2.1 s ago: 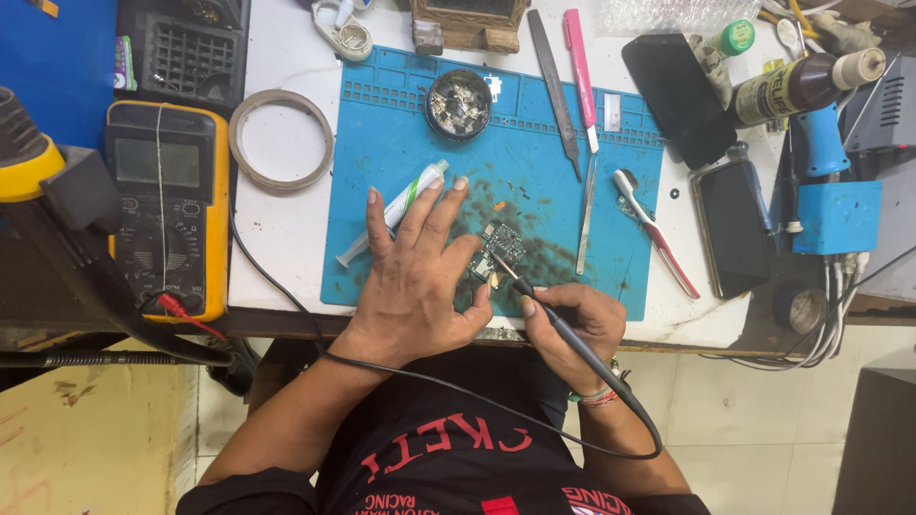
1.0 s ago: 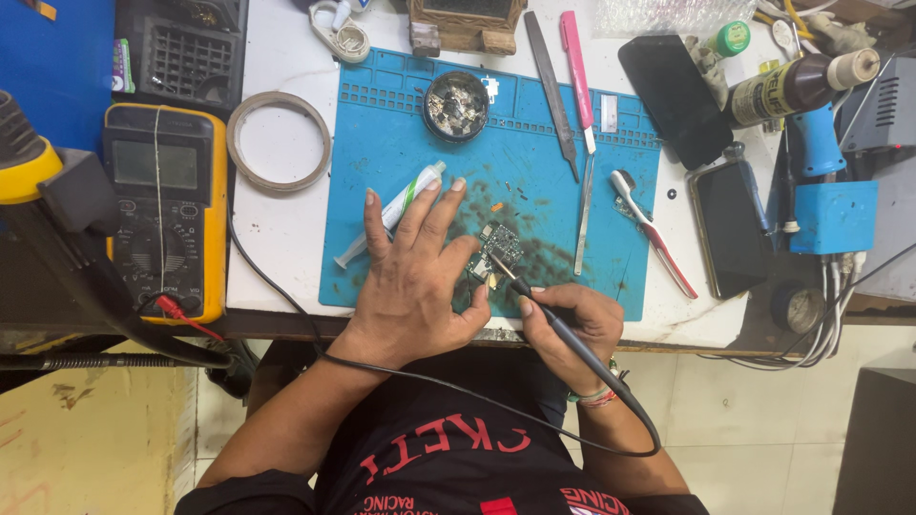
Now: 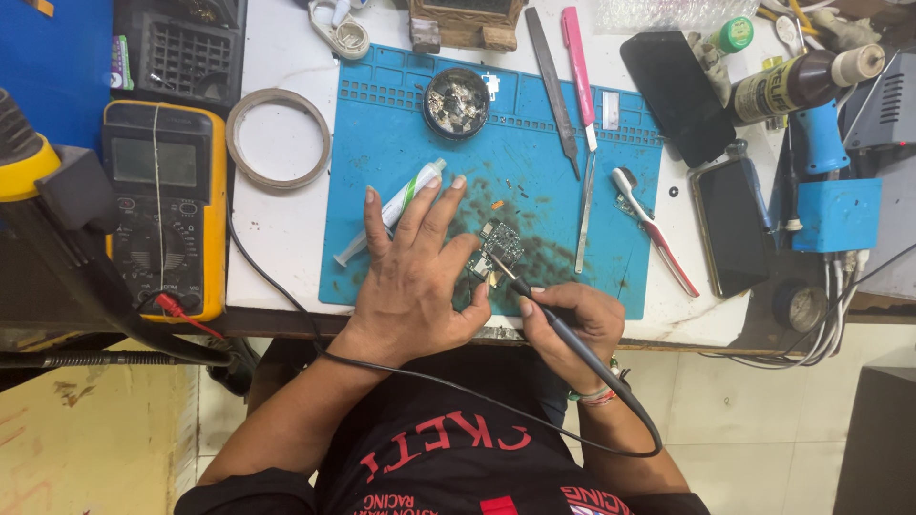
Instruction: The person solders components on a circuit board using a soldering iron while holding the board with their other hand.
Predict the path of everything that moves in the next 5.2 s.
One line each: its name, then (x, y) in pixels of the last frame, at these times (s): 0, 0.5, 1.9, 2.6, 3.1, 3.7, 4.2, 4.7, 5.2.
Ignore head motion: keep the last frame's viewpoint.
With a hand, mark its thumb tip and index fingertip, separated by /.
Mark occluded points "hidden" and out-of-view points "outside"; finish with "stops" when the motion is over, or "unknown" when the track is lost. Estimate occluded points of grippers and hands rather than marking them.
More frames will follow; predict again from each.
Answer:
small green circuit board: (494, 250) (464, 221) (493, 253) stops
grey corded soldering iron: (557, 323) (666, 260) (578, 331) (565, 327) (564, 326) (563, 329) (565, 330) (564, 329) (601, 310)
left hand: (482, 289)/(468, 252) (455, 259)/(433, 223) (491, 290)/(481, 234) (486, 291)/(476, 258) stops
right hand: (528, 299)/(540, 293) (671, 251)/(672, 238) (549, 303)/(559, 297) (535, 302)/(548, 297) (535, 301)/(548, 298) (534, 302)/(548, 299) (535, 303)/(547, 300) (534, 299)/(548, 297) (567, 280)/(578, 267)

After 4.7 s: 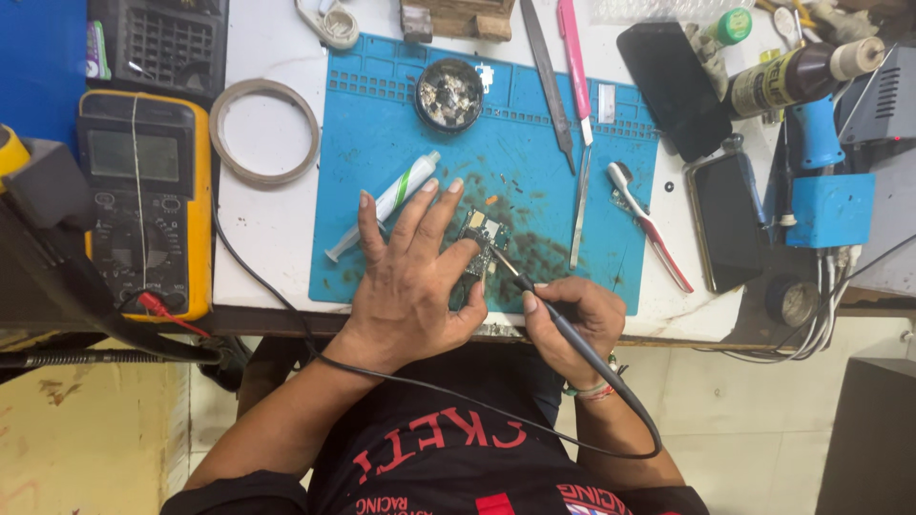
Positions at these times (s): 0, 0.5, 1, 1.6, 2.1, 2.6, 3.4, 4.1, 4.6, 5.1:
grey corded soldering iron: (561, 323) (598, 304) (602, 253) (603, 261) (573, 259) (559, 237) (557, 238) (592, 322) (578, 324) (576, 322)
right hand: (530, 293)/(544, 291) (564, 274)/(575, 260) (571, 225)/(582, 212) (570, 229)/(582, 215) (536, 228)/(546, 212) (520, 205)/(530, 188) (518, 207)/(528, 189) (554, 289)/(562, 279) (542, 297)/(550, 290) (540, 295)/(549, 290)

